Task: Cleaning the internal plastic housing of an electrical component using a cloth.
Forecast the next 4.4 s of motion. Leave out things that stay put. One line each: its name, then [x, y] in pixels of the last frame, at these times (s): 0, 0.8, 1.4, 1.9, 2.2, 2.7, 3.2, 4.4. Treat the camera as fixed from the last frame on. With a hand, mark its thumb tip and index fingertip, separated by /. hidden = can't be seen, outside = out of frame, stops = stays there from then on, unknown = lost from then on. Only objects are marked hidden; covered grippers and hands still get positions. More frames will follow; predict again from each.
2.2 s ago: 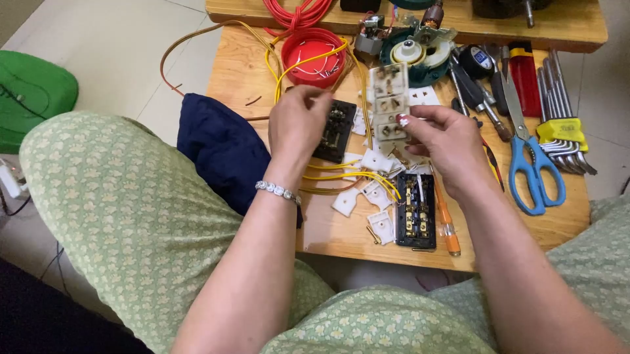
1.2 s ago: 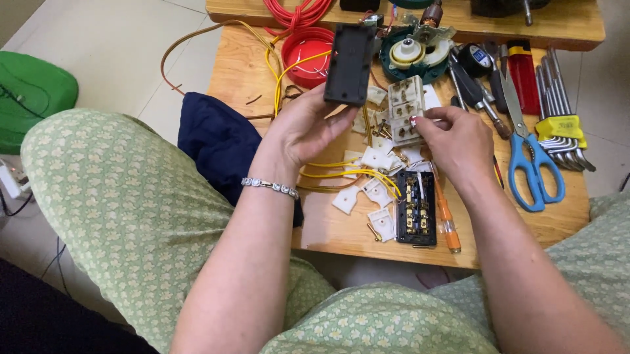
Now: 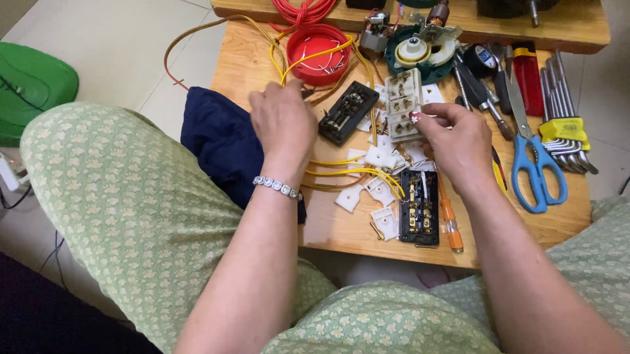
navy blue cloth: [223, 144] [261, 167] [342, 124] [342, 149] [363, 156] [429, 176] [416, 159] [338, 132]
left hand: [302, 104]/[301, 86] [228, 109]/[233, 96] [339, 71]/[345, 50] [291, 48]/[309, 41] [360, 51]/[362, 49] [372, 60]/[366, 38] [379, 80]/[399, 85] [330, 47]/[359, 45]
right hand: [420, 122]/[428, 115] [410, 122]/[419, 113] [377, 122]/[371, 95] [396, 137]/[390, 147] [369, 149]/[372, 140] [438, 85]/[425, 95] [484, 57]/[467, 61] [426, 137]/[431, 100]

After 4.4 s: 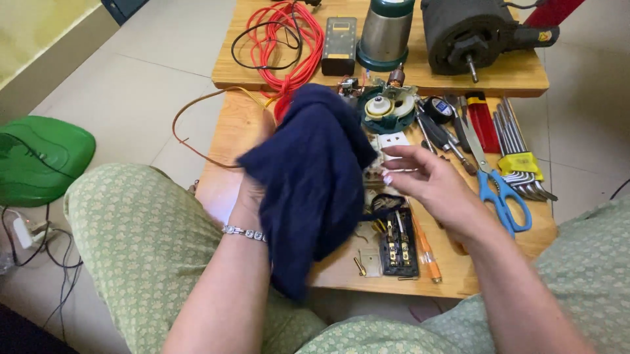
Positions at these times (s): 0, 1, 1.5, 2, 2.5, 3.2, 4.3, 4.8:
scorched off-white socket housing: [373, 165] [373, 165] [373, 165] [364, 151] [356, 160] [336, 158] [353, 158] [355, 163]
navy blue cloth: [308, 182] [358, 232] [393, 218] [379, 229] [382, 234] [379, 217] [371, 243] [372, 241]
left hand: [297, 116]/[324, 110] [374, 186]/[388, 166] [349, 166]/[343, 169] [356, 169]/[360, 161] [351, 134]/[367, 143] [349, 141]/[347, 140] [354, 158]/[352, 146] [358, 165]/[357, 150]
right hand: [387, 180]/[390, 149] [373, 217]/[379, 172] [459, 138]/[442, 144] [380, 167]/[390, 166] [392, 166]/[390, 161] [408, 141]/[417, 126] [361, 165]/[364, 158] [366, 158]/[369, 151]

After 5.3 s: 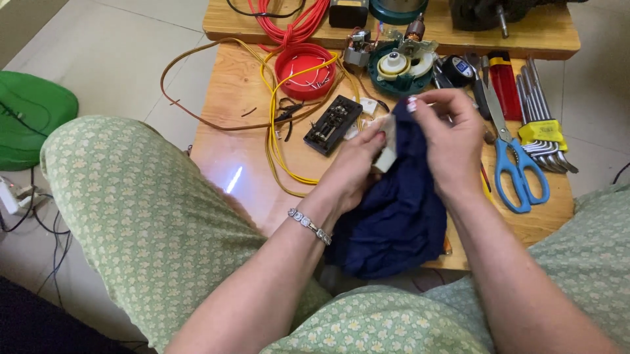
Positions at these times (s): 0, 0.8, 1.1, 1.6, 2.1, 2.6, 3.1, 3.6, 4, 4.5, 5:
scorched off-white socket housing: [383, 141] [397, 143] [374, 106] [383, 108] [389, 112] [375, 117] [389, 116] [367, 107] [371, 116] [374, 119] [375, 120]
navy blue cloth: [394, 202] [404, 203] [377, 216] [385, 215] [386, 220] stops
left hand: [384, 135]/[382, 118] [392, 139]/[392, 123] [364, 124]/[364, 109] [367, 125]/[365, 112] [374, 136]/[384, 124] [371, 125]/[374, 115] [373, 143]/[376, 120] [352, 130]/[352, 110] [353, 119]/[355, 103] [356, 127]/[360, 112] [357, 127]/[358, 114]
right hand: [412, 105]/[416, 98] [432, 101]/[436, 96] [362, 138]/[374, 110] [378, 120]/[405, 105] [369, 130]/[369, 117] [376, 130]/[372, 117] [371, 132]/[371, 120] [359, 148]/[369, 120] [378, 136]/[382, 125] [377, 137]/[379, 125] [376, 139]/[377, 128]

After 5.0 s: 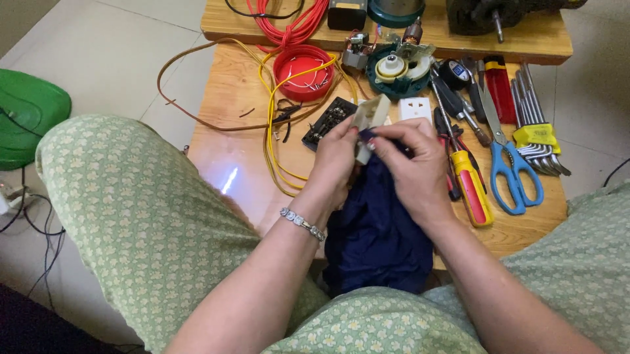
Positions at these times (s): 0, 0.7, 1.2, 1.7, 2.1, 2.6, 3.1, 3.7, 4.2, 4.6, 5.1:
scorched off-white socket housing: [370, 123] [374, 129] [388, 142] [359, 117] [381, 141] [385, 142] [377, 139] [372, 135] [374, 139] [377, 141] [371, 140]
navy blue cloth: [378, 222] [388, 220] [398, 213] [380, 228] [392, 212] [395, 209] [393, 209] [391, 213] [390, 213] [392, 211] [388, 215]
left hand: [353, 130]/[353, 118] [368, 127]/[371, 126] [387, 140]/[395, 151] [336, 90]/[376, 111] [374, 106]/[391, 125] [388, 107]/[392, 135] [378, 109]/[386, 134] [371, 104]/[378, 131] [376, 105]/[384, 133] [384, 108]/[391, 139] [373, 106]/[382, 134]
right hand: [371, 142]/[373, 131] [381, 134]/[383, 126] [410, 113]/[415, 106] [352, 153]/[350, 136] [407, 120]/[411, 112] [411, 111]/[416, 109] [397, 117]/[403, 114] [386, 122]/[390, 120] [389, 119]/[395, 119] [399, 112]/[404, 114] [386, 120]/[391, 122]

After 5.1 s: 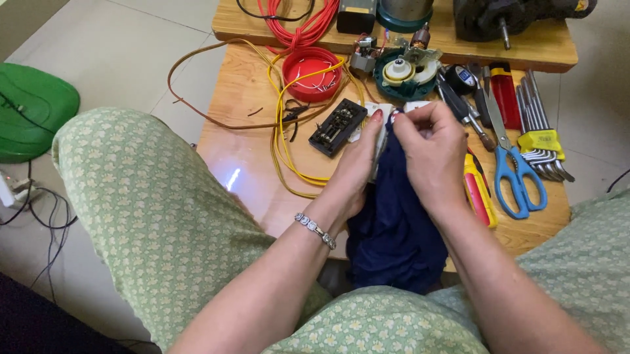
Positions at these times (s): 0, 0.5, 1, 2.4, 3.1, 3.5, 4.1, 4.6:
scorched off-white socket housing: [380, 140] [368, 120] [377, 125] [375, 116] [373, 115] [349, 104] stops
navy blue cloth: [396, 214] [392, 220] [394, 216] [392, 218] [388, 223] [391, 218] [383, 227] [382, 235]
left hand: [384, 106]/[391, 135] [351, 84]/[375, 111] [368, 92]/[380, 121] [367, 88]/[377, 118] [364, 85]/[373, 117] [315, 82]/[354, 82] [317, 62]/[353, 87] [314, 74]/[350, 96]
right hand: [396, 121]/[401, 123] [374, 144]/[389, 126] [389, 129]/[393, 126] [380, 131]/[384, 130] [374, 149]/[378, 147] [394, 135]/[397, 136] [375, 144]/[376, 137] [359, 150]/[355, 142]

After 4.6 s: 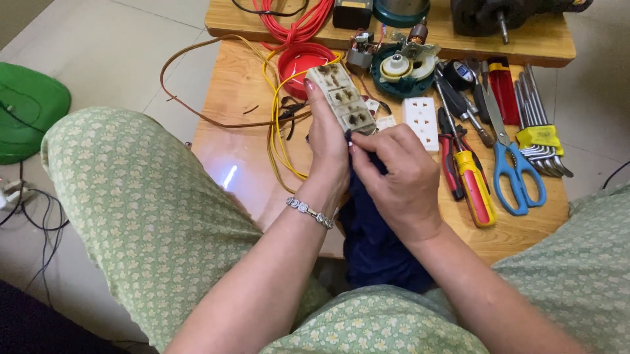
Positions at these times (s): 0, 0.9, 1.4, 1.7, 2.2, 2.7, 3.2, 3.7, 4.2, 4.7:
scorched off-white socket housing: [342, 100] [335, 102] [337, 102] [343, 107] [346, 97] [352, 102] [352, 99] [358, 107] [359, 113] [355, 105]
navy blue cloth: [379, 231] [379, 221] [379, 219] [378, 228] [392, 207] [390, 215] [390, 213] [390, 215] [391, 213] [393, 203]
left hand: [309, 68]/[346, 91] [302, 71]/[338, 91] [308, 70]/[344, 93] [314, 70]/[345, 97] [305, 76]/[348, 78] [317, 73]/[357, 81] [322, 75]/[362, 74] [332, 83]/[350, 70] [343, 77]/[353, 89] [325, 78]/[362, 87]
right hand: [355, 146]/[351, 137] [358, 142]/[354, 135] [368, 139]/[365, 132] [353, 148]/[349, 140] [416, 121]/[415, 112] [382, 144]/[386, 129] [386, 144]/[386, 137] [385, 142]/[384, 139] [383, 140]/[389, 131] [418, 117]/[422, 100]

